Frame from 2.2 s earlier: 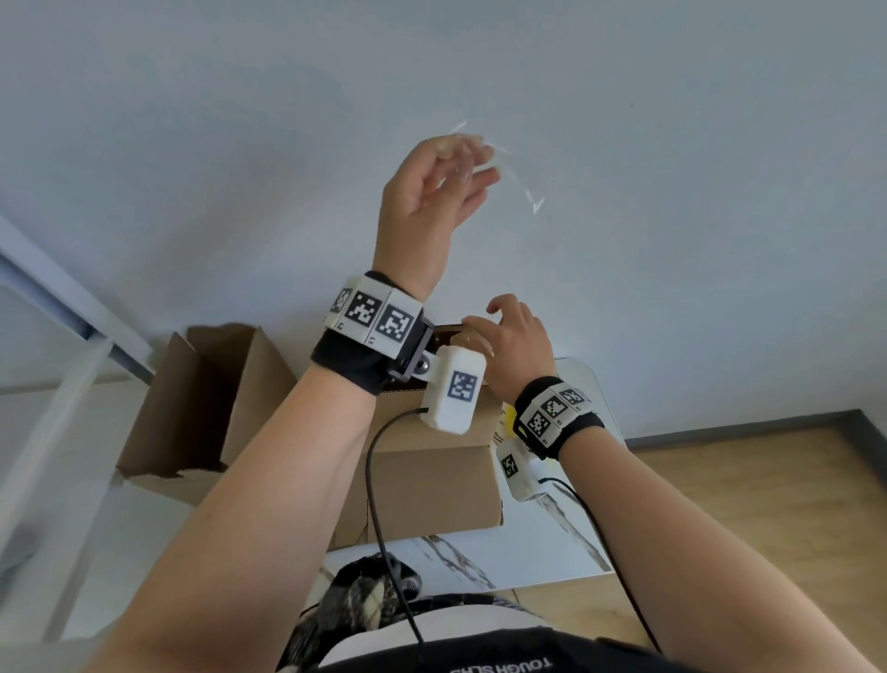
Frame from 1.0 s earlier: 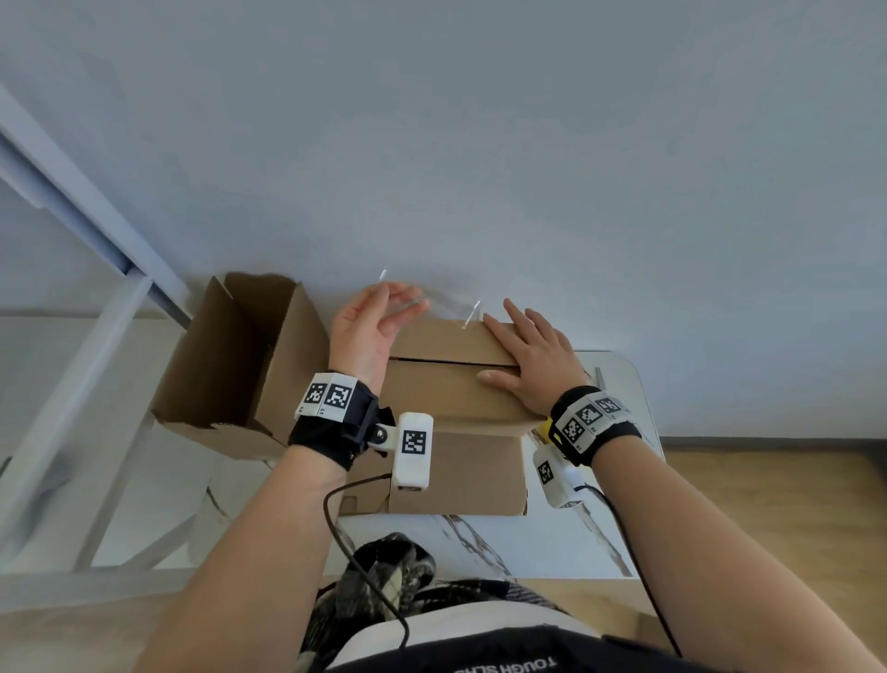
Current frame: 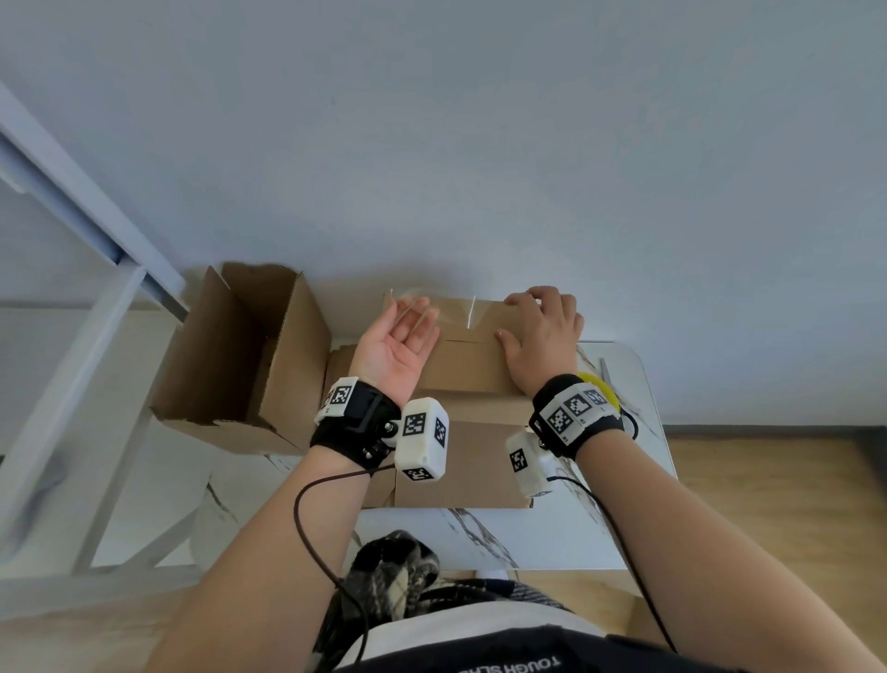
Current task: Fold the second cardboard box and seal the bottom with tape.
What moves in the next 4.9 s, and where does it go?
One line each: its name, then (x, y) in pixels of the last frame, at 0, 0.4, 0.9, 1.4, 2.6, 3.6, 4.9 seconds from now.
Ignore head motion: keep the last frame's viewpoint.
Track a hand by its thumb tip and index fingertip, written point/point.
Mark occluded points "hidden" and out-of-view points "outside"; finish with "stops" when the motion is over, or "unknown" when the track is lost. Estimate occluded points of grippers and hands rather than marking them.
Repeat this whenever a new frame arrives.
clear tape strip: (455, 308) (435, 298) (504, 212) (471, 264) (365, 289) (447, 321) (462, 321)
brown cardboard box: (467, 358) (464, 354) (475, 340) (467, 348) (450, 349) (456, 351) (461, 350)
left hand: (396, 303)/(409, 302) (386, 298)/(396, 297) (445, 204)/(467, 203) (424, 239)/(437, 249) (320, 284)/(336, 293) (355, 322)/(375, 339) (442, 335)/(407, 289)
right hand: (503, 336)/(510, 308) (509, 324)/(501, 316) (522, 288)/(491, 317) (506, 289)/(487, 313) (524, 292)/(511, 315) (554, 297)/(547, 312) (547, 288)/(546, 302)

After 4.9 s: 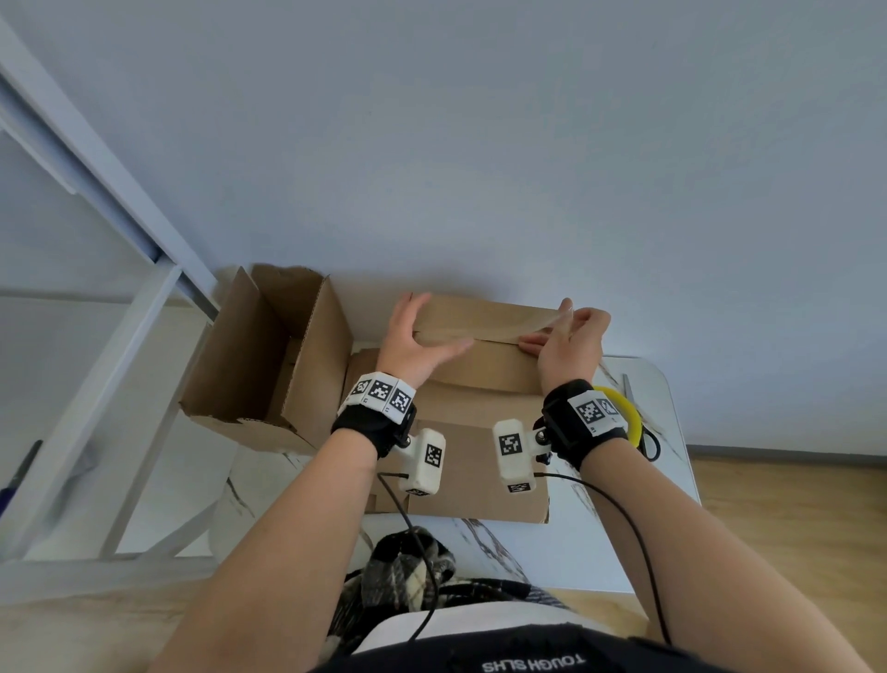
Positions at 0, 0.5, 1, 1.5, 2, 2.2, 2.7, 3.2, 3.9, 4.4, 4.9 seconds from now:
left hand: (465, 345)/(430, 297) (454, 346)/(406, 306) (445, 341)/(432, 313) (451, 346)/(429, 314) (439, 324)/(430, 310) (427, 322)/(429, 312) (431, 315)/(432, 311) stops
right hand: (573, 302)/(571, 316) (562, 300)/(578, 306) (565, 299)/(568, 315) (564, 283)/(543, 268) (544, 320)/(546, 301) (537, 288)/(556, 316) (547, 300)/(554, 311) (544, 323)/(558, 334) (544, 326)/(569, 332) (543, 308)/(564, 315) (547, 319)/(573, 323)

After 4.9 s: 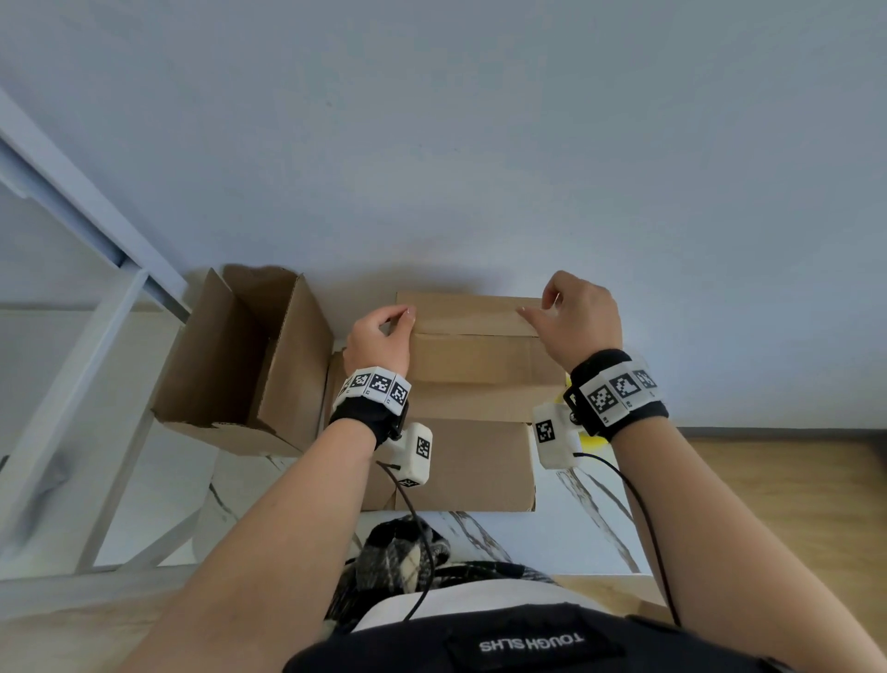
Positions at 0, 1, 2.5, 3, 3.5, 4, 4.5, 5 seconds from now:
clear tape strip: (468, 319) (470, 333) (481, 329) (470, 332) (445, 329) (448, 332) (437, 328) (433, 326)
left hand: (408, 308)/(408, 308) (407, 311)/(409, 311) (407, 306)/(408, 308) (402, 301)/(413, 306) (383, 323)/(383, 325) (387, 335)/(391, 342) (351, 309)/(356, 313) (347, 306)/(350, 298)
right hand: (522, 307)/(548, 310) (524, 322)/(558, 323) (563, 328)/(565, 339) (538, 304)/(552, 294) (484, 313)/(514, 297) stops

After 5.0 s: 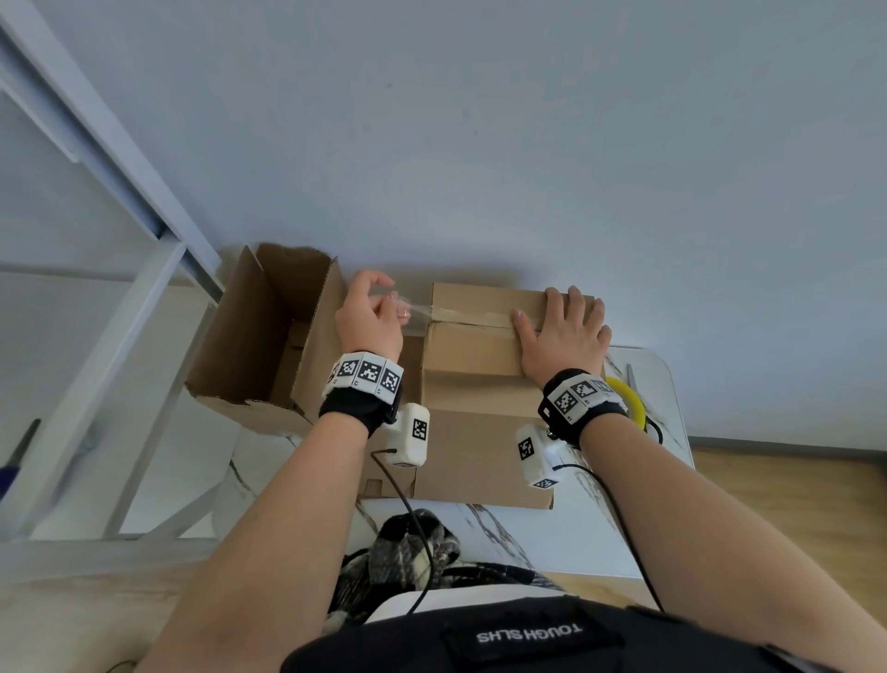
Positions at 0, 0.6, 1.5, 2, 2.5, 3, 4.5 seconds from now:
clear tape strip: (471, 318) (472, 324) (473, 326) (479, 326) (491, 326) (512, 328) hidden
brown cardboard box: (493, 347) (495, 348) (494, 351) (495, 350) (494, 349) (510, 349) (483, 369)
left hand: (386, 292)/(390, 284) (414, 305)/(400, 286) (403, 315)/(396, 301) (420, 321)/(411, 314) (474, 300)/(423, 282) (470, 306)/(435, 326) (404, 335)/(409, 366)
right hand: (521, 314)/(550, 297) (523, 314)/(553, 298) (523, 319)/(552, 302) (524, 318)/(555, 299) (506, 314)/(547, 295) (568, 314)/(606, 298) (598, 325)/(563, 357)

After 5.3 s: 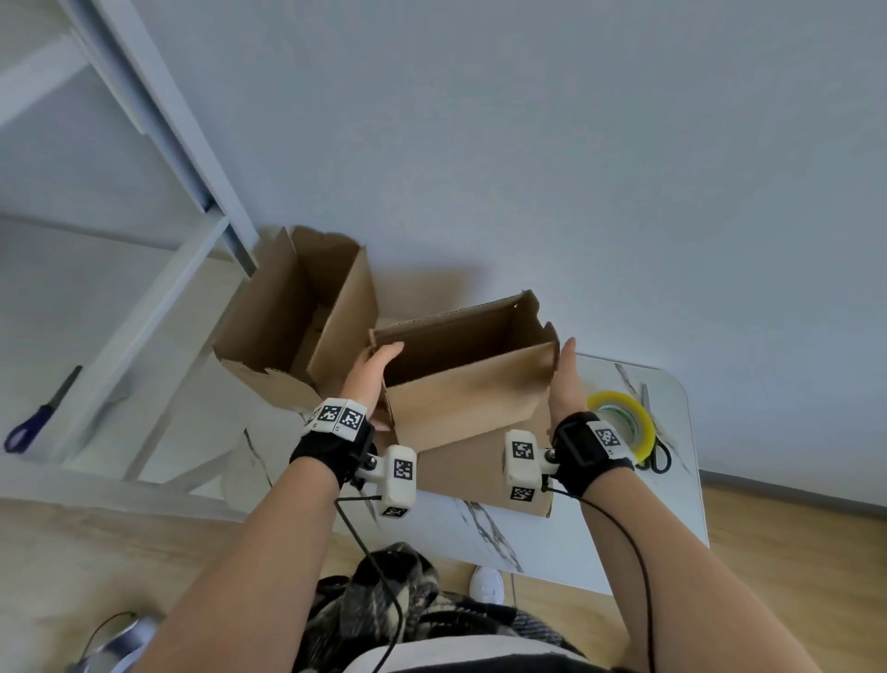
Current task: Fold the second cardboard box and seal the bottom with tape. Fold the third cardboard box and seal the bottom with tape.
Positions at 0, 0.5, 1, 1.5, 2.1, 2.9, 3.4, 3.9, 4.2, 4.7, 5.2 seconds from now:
brown cardboard box: (466, 368) (404, 337) (379, 324) (371, 334) stops
brown cardboard box with printed stamp: (462, 468) (462, 468) (472, 418) (480, 413) (471, 412) (561, 429) (577, 428) (607, 373) (607, 372) (610, 376) (598, 373)
flattened brown cardboard box: hidden hidden hidden hidden hidden (634, 345) (527, 492) stops
left hand: (398, 342)/(382, 346) (341, 361)/(328, 361) (333, 340)/(300, 368) (459, 413)/(441, 435) (451, 423)/(405, 409) (496, 433)/(445, 415) (507, 417)/(459, 403) (551, 385)/(460, 344) (546, 387)/(461, 335) (534, 366)/(452, 327) (518, 336)/(447, 336)
right hand: (572, 331)/(556, 364) (458, 317)/(462, 310) (524, 446)/(549, 449) (522, 441)/(531, 455) (523, 434)/(529, 445) (657, 439)/(650, 451) (660, 455)/(687, 457) (709, 412)/(705, 426) (717, 411)/(701, 427) (729, 410)/(711, 443) (759, 425)/(716, 422)

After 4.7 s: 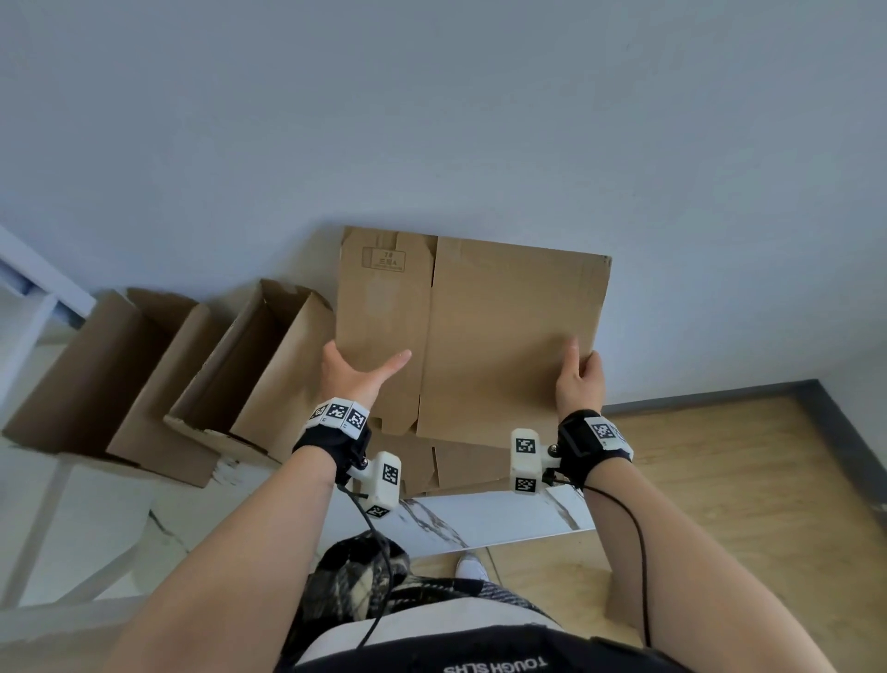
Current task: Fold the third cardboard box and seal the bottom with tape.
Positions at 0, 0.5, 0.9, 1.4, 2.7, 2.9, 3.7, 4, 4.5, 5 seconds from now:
brown cardboard box with printed stamp: (468, 340) (459, 340) (454, 357) (441, 361) (444, 371) (445, 364) (435, 365) (439, 357) (436, 339) (441, 336)
left hand: (406, 352)/(330, 340) (379, 329)/(325, 350) (380, 308)/(350, 311) (437, 317)/(374, 332) (432, 309)/(367, 274) (427, 304)/(363, 266) (410, 309)/(356, 254) (404, 307)/(348, 252) (344, 307)/(335, 272) (358, 291)/(378, 279)
right hand: (577, 340)/(573, 371) (602, 345)/(580, 354) (565, 364)/(543, 372) (539, 335)/(519, 351) (494, 336)/(488, 313) (479, 343)/(463, 316) (449, 324)/(452, 330) (498, 297)/(497, 317) (533, 265)/(526, 273) (565, 279)/(536, 264)

